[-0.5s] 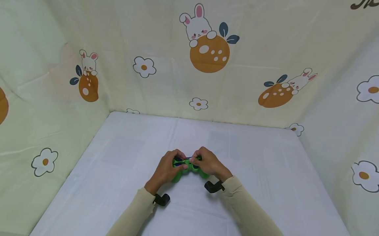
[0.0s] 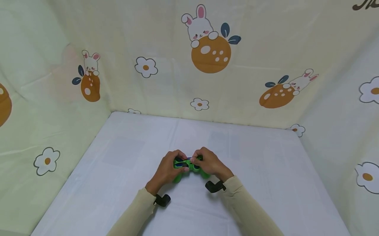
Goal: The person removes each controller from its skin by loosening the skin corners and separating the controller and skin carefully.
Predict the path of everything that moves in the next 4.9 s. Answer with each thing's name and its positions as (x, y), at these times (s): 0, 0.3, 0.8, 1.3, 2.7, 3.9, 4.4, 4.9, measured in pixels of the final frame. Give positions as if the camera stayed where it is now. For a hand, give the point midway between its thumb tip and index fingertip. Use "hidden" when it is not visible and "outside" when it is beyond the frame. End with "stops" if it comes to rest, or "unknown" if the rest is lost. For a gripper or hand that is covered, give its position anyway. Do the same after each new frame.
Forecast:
right hand: (198, 160) (198, 160) (198, 160) (199, 167) (202, 170) (193, 162) stops

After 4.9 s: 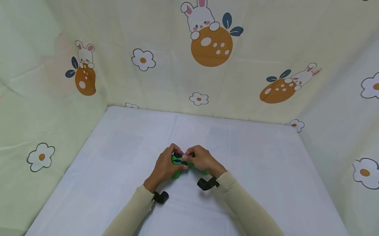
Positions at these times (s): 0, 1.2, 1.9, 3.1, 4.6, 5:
right hand: (190, 157) (194, 169) (206, 157) (209, 160) stops

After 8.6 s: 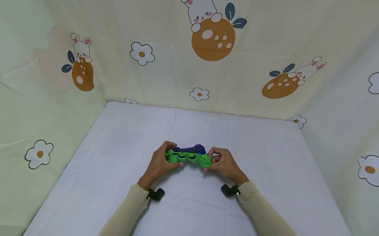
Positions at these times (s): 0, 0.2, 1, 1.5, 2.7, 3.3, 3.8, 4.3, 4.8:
right hand: (211, 164) (212, 163) (212, 160) (215, 160) (202, 155) (195, 157) stops

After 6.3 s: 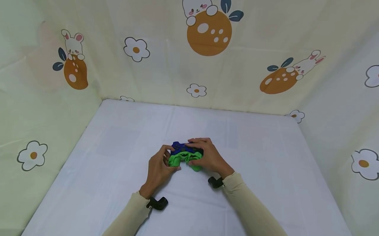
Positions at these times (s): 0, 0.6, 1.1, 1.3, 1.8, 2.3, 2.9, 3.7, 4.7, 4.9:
green silicone controller skin: (184, 157) (183, 158) (181, 159) (181, 160) (179, 161) (175, 163) (173, 162) (172, 161) (171, 162) (166, 162)
dark blue game controller: (186, 149) (185, 148) (186, 148) (186, 148) (187, 149) (191, 150) stops
left hand: (184, 158) (182, 157) (181, 157) (180, 159) (176, 160) (168, 164) (164, 163) (163, 160) (158, 160) (152, 161)
right hand: (194, 152) (193, 152) (194, 152) (194, 153) (186, 152) (173, 151) stops

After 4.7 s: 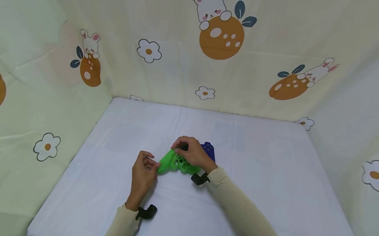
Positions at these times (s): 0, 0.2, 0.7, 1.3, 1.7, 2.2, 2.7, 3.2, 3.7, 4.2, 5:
green silicone controller skin: (177, 162) (172, 161) (171, 162) (174, 162) (172, 161) (169, 159) (169, 162) (170, 163) (171, 162) (172, 165) (169, 161)
left hand: (164, 159) (158, 160) (156, 159) (173, 157) (190, 166) (188, 169) (187, 176) (188, 177) (187, 176) (161, 154) (162, 158)
right hand: (180, 149) (180, 149) (190, 149) (198, 160) (195, 160) (191, 160) (192, 158) (193, 165) (196, 161) (197, 172) (193, 168)

